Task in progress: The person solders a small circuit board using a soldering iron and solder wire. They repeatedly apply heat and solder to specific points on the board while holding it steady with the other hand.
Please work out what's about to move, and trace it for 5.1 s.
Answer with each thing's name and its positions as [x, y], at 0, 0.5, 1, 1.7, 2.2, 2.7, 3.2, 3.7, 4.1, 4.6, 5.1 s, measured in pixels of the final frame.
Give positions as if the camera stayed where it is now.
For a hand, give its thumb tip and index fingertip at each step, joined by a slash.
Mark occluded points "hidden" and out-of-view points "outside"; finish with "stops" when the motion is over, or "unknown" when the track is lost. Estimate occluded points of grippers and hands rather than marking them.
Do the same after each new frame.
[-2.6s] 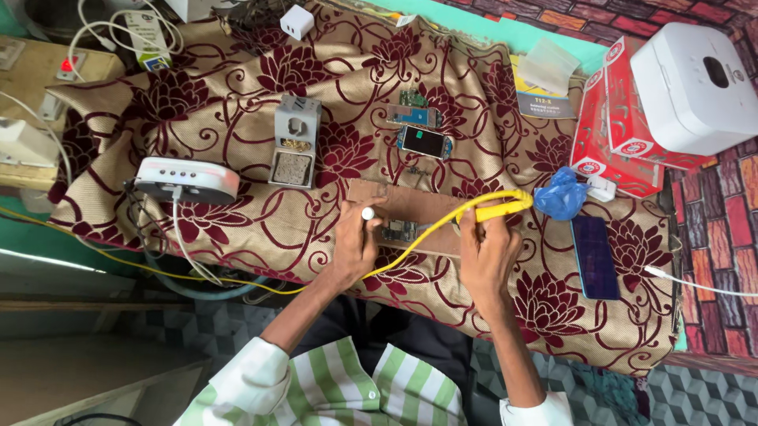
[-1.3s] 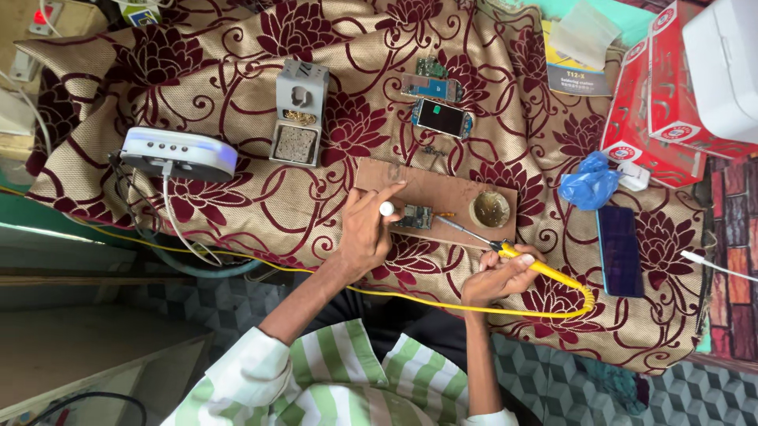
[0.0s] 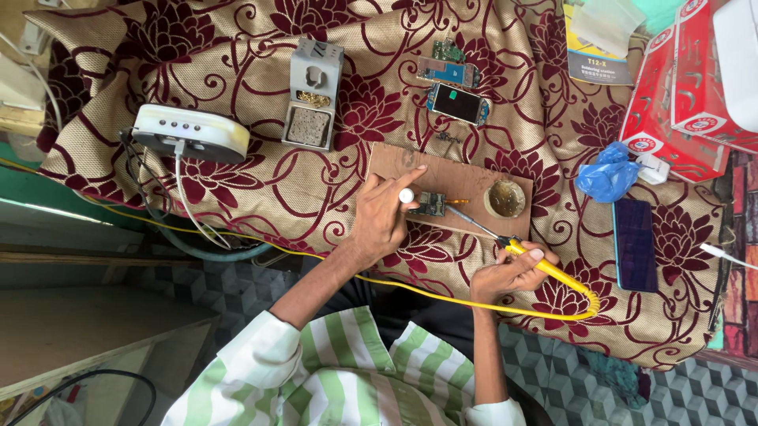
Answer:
yellow soldering iron: [528, 254] [526, 252] [522, 245] [523, 256] [517, 260] [515, 260] [513, 259] [518, 262] [514, 263] stops
slim green tool with white cap: [406, 196] [406, 198] [404, 199] [404, 200] [400, 198] [400, 196] [400, 196] [393, 189] [397, 190] [392, 186] [389, 181]
left hand: [417, 197]/[421, 167] [408, 199]/[421, 168] [412, 198]/[421, 167] [408, 204]/[421, 169] [407, 195]/[415, 166] [406, 197]/[416, 165] [407, 192]/[415, 167] [405, 190]/[408, 160] [408, 189]/[413, 160] [400, 186]/[404, 158] [393, 181]/[397, 156]
right hand: [542, 250]/[526, 249] [541, 244]/[523, 248] [524, 224]/[515, 243] [545, 250]/[526, 253] [535, 261]/[523, 255] [530, 259]/[521, 255] [525, 255]/[514, 253] [534, 257]/[517, 258] [528, 259]/[514, 258] stops

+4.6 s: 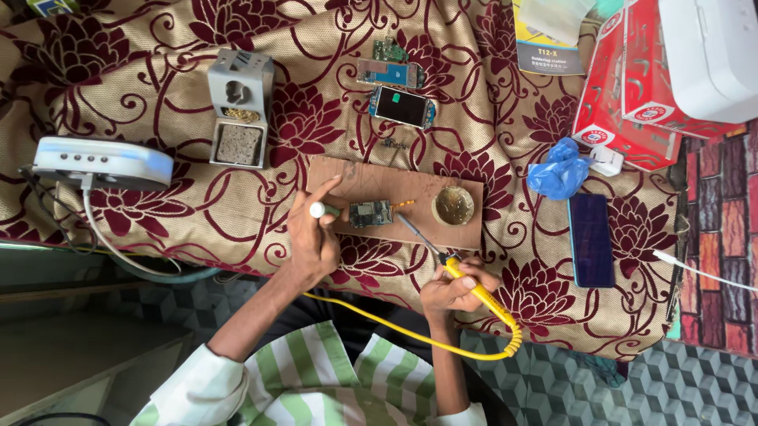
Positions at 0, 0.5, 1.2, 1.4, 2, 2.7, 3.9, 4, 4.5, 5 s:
yellow soldering iron: [463, 277] [465, 278] [472, 270] [477, 274] [480, 269] [481, 271] [488, 268] [488, 266] [493, 271] [515, 277]
right hand: [472, 275]/[467, 268] [474, 274]/[468, 268] [482, 267]/[473, 264] [496, 271]/[482, 267] [500, 269]/[482, 263] [499, 267]/[482, 266] [508, 267]/[488, 263] [510, 266]/[488, 262] [514, 273]/[493, 263] [519, 298]/[531, 274]

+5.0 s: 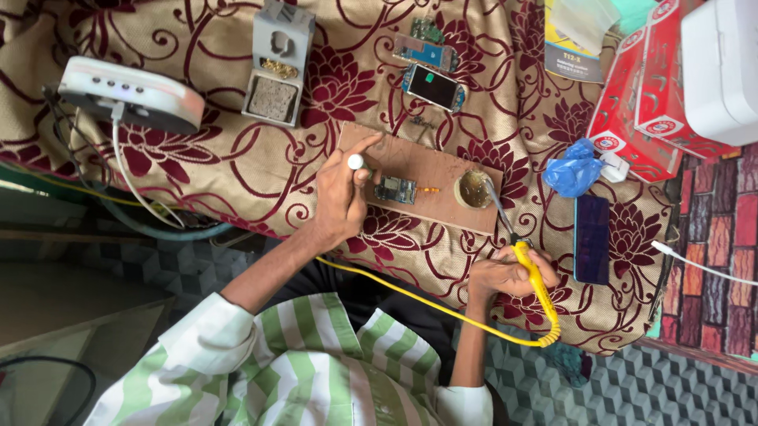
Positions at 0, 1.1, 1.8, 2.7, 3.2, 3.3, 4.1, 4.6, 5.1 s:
yellow soldering iron: [525, 257] [523, 262] [519, 241] [539, 227] [566, 255] [553, 253] [502, 243] [498, 242] [491, 244]
slim green tool with white cap: [359, 164] [371, 178] [376, 181] [375, 180] [373, 177] stops
left hand: [366, 168]/[378, 137] [375, 186]/[391, 151] [380, 190]/[394, 157] [378, 186]/[393, 154] [372, 186]/[391, 150] [372, 188]/[390, 151] [376, 181]/[388, 146] [378, 177]/[389, 145] [381, 177]/[388, 145]
right hand: [530, 275]/[538, 256] [519, 274]/[535, 260] [517, 244]/[528, 233] [546, 219]/[540, 218] [605, 278]/[571, 251] [587, 271]/[556, 247] [521, 250]/[506, 235] [519, 245]/[499, 238] [509, 240]/[494, 241]

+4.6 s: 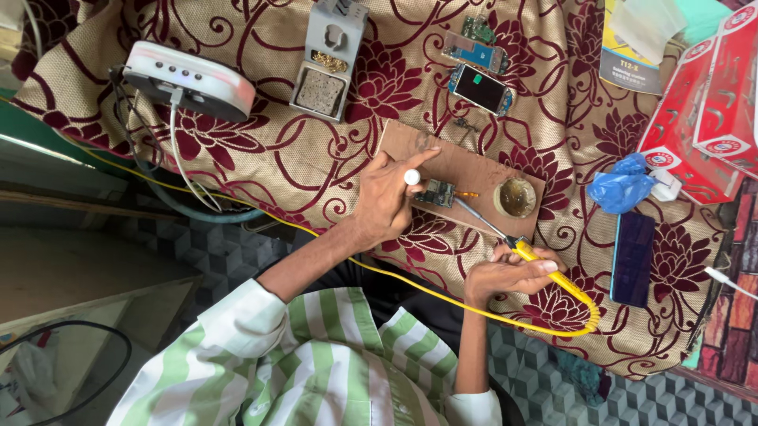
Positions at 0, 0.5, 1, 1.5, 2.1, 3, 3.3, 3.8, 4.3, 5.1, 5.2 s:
yellow soldering iron: [533, 257] [526, 258] [525, 261] [523, 253] [528, 250] [532, 244] [532, 238] [530, 239] [530, 233] [532, 217] [538, 215]
right hand: [556, 262]/[534, 252] [546, 256]/[528, 255] [548, 265]/[532, 258] [545, 252]/[526, 248] [553, 249]/[530, 247] [552, 238]/[529, 237] [555, 232]/[531, 232] [555, 233]/[531, 237] [547, 220]/[523, 227] [545, 198]/[529, 208] [550, 200]/[531, 213]

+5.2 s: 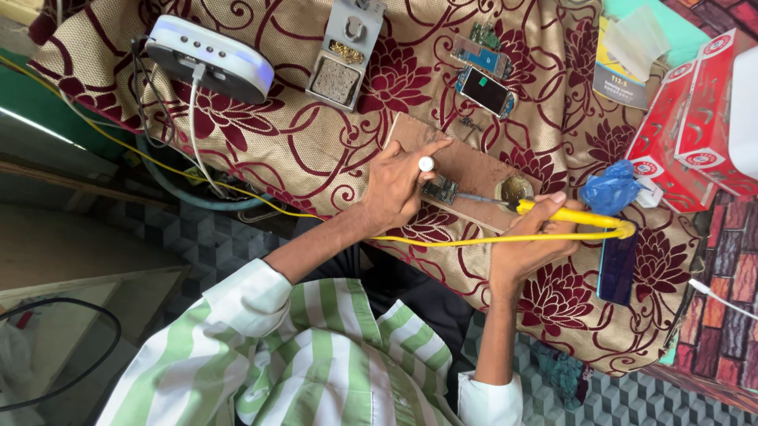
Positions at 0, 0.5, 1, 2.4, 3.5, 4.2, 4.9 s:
yellow soldering iron: [545, 211] [545, 217] [548, 214] [545, 217] [540, 216] [537, 224] [535, 210]
right hand: [557, 196]/[537, 209] [561, 205]/[534, 214] [568, 201]/[542, 211] [565, 206]/[535, 213] [555, 202]/[534, 210] [554, 213]/[528, 217] [544, 195]/[532, 202]

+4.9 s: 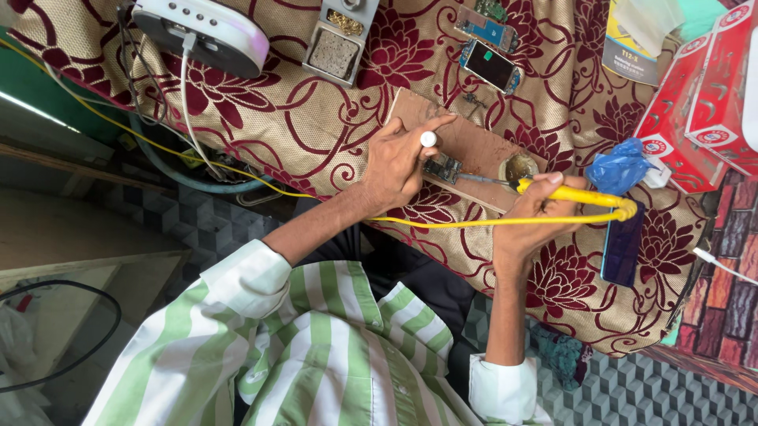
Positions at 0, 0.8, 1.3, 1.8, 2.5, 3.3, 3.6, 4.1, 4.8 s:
yellow soldering iron: [547, 189] [527, 193] [545, 184] [532, 219] [534, 232] [524, 219] [535, 228] [526, 212] [515, 215]
slim green tool with white cap: [429, 140] [426, 134] [415, 118] [405, 129] [408, 129] [445, 130] [449, 150] [443, 144] [437, 135]
left hand: [437, 145]/[452, 118] [436, 141]/[445, 133] [417, 125]/[439, 111] [418, 131]/[430, 120] [419, 133]/[429, 121] [449, 142]/[450, 137] [444, 160]/[444, 154] [444, 152]/[444, 145] [444, 145]/[437, 138]
right hand: [557, 173]/[544, 181] [515, 178]/[520, 187] [534, 165]/[547, 188] [539, 193]/[527, 208] [543, 222]/[526, 220] [530, 208]/[523, 207] [549, 215]/[528, 214] [535, 197]/[521, 197] [521, 202]/[512, 202]

